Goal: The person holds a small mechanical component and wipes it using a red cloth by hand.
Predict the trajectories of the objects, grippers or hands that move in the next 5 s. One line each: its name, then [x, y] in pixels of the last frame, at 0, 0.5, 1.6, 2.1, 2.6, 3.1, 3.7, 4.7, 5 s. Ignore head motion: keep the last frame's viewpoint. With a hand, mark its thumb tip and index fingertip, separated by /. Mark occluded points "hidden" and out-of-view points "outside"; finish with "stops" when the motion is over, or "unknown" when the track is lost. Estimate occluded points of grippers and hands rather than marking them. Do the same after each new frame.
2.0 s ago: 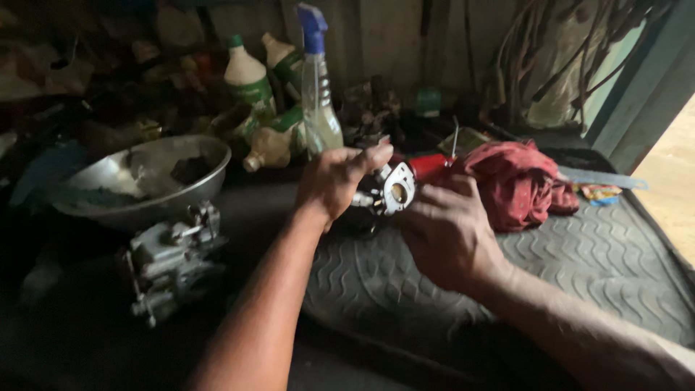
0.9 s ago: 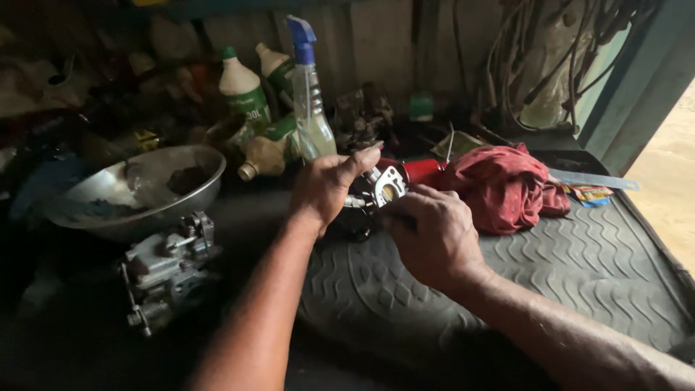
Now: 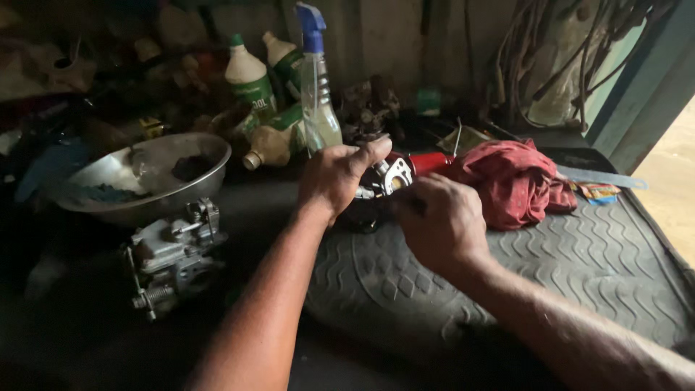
small piece of sandpaper: [403, 203] [406, 218] hidden [383, 233] [414, 192] [395, 210] [421, 204] [403, 198] [406, 204]
right hand: [396, 204]/[402, 198] [404, 222]/[402, 215] [368, 289]/[353, 286] [395, 231]/[388, 227] [425, 189]/[421, 190] [414, 220]/[398, 204] [417, 204]/[420, 184] [403, 192]/[409, 188] [403, 201]/[410, 196]

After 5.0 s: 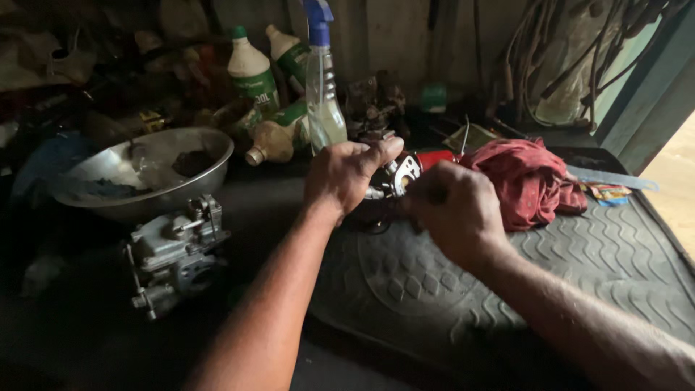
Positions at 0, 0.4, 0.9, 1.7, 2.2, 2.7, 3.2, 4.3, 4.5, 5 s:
small piece of sandpaper: [414, 207] [412, 208] [412, 210] [413, 211] [415, 215] [441, 191] [465, 181] [450, 180] [454, 181] [441, 181]
left hand: [395, 142]/[389, 160] [394, 146]/[385, 166] [398, 146]/[384, 165] [396, 146]/[386, 168] [395, 148]/[385, 167] [393, 148]/[388, 167] [393, 155]/[391, 171] [397, 155]/[395, 161] [396, 154]/[378, 149] [392, 150]/[387, 152]
right hand: [410, 204]/[418, 199] [407, 203]/[418, 191] [403, 208]/[413, 196] [404, 210]/[416, 200] [404, 213]/[419, 207] [441, 199]/[448, 182] [460, 189]/[461, 175] [454, 183]/[455, 171] [451, 188]/[452, 172] [445, 180]/[446, 171]

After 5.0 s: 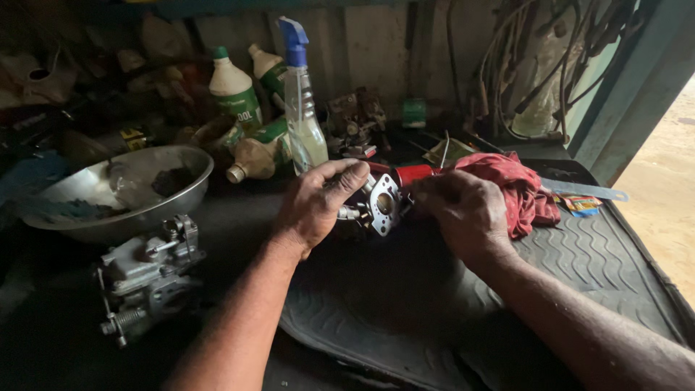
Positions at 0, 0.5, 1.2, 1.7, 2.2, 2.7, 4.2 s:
small piece of sandpaper: [417, 197] [385, 206] [391, 201] [388, 202] [390, 202] [426, 189] [384, 234]
right hand: [421, 196]/[422, 186] [395, 203]/[391, 196] [404, 194]/[398, 185] [395, 198]/[393, 187] [399, 196]/[397, 188] [427, 180]/[427, 177] [396, 240]/[382, 229]

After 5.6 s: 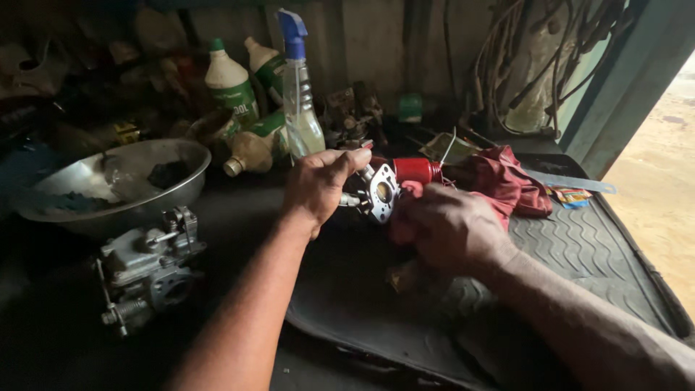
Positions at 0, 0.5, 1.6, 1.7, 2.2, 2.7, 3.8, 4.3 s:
red cloth: [489, 191] [486, 201] [486, 203] [484, 208] [480, 207] [480, 210] [466, 196] [492, 200]
right hand: [419, 230]/[399, 218] [415, 207]/[394, 184] [398, 232]/[377, 194] [397, 233]/[378, 188] [397, 224]/[392, 197] [403, 202]/[413, 161] [464, 162]/[455, 157] [405, 209]/[390, 199]

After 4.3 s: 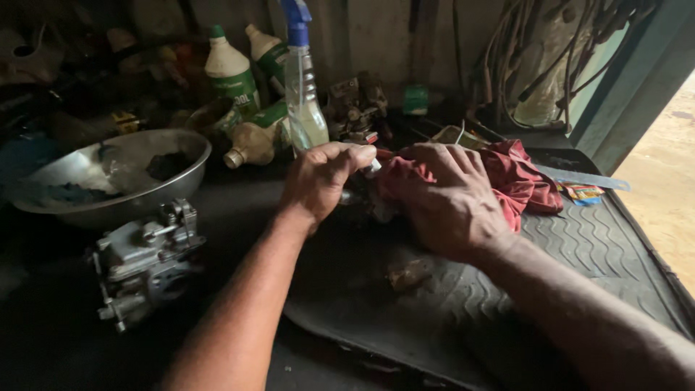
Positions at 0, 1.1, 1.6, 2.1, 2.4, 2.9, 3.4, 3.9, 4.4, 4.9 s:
black carburetor with silver flange: [368, 191] [363, 183] [363, 183] [362, 185] [361, 184] [368, 179] [367, 175] [369, 183] [371, 192] [367, 196]
red cloth: [495, 189] [476, 195] [479, 196] [485, 190] [486, 194] [486, 196] [490, 195] [487, 196] [494, 187] [498, 189]
left hand: [363, 151]/[372, 153] [353, 145]/[363, 154] [350, 143]/[363, 145] [352, 149]/[363, 153] [358, 140]/[368, 144] [355, 149]/[365, 154] [364, 150]/[372, 153] [369, 155]/[370, 159] [365, 153]/[371, 156] [374, 156]/[376, 159]
right hand: [404, 199]/[388, 188] [385, 205]/[372, 192] [387, 198]/[382, 194] [388, 225]/[382, 190] [394, 205]/[390, 171] [381, 216]/[364, 203] [390, 202]/[370, 180] [382, 209]/[363, 193] [404, 183]/[398, 161] [394, 199]/[382, 177]

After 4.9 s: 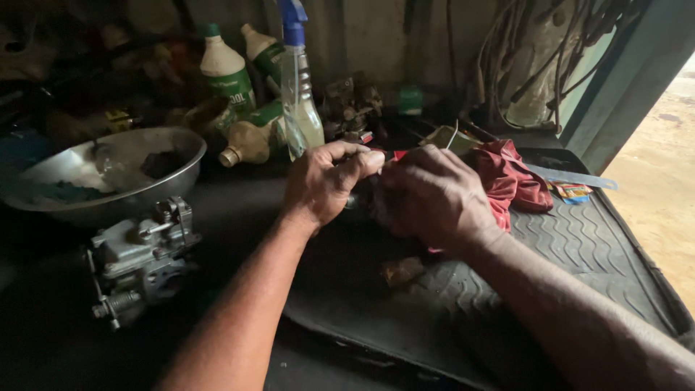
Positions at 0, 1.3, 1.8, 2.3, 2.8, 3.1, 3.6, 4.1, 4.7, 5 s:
black carburetor with silver flange: [367, 197] [369, 190] [369, 188] [367, 186] [368, 184] [370, 178] [370, 180] [373, 181] [368, 181] [378, 180]
red cloth: [495, 191] [481, 197] [479, 201] [476, 205] [467, 205] [473, 206] [471, 203] [483, 205] [473, 204] [483, 205]
left hand: [375, 158]/[376, 161] [359, 147]/[365, 151] [359, 146]/[365, 150] [360, 144]/[362, 150] [364, 141]/[365, 147] [369, 141]/[367, 150] [367, 146]/[366, 154] [360, 145]/[369, 146] [359, 145]/[366, 146] [373, 149]/[369, 158]
right hand: [393, 200]/[382, 178] [404, 194]/[404, 195] [411, 193]/[402, 192] [408, 204]/[402, 206] [394, 208]/[387, 214] [381, 218]/[381, 189] [380, 231]/[382, 208] [388, 245]/[381, 202] [383, 241]/[381, 205] [373, 220]/[389, 199]

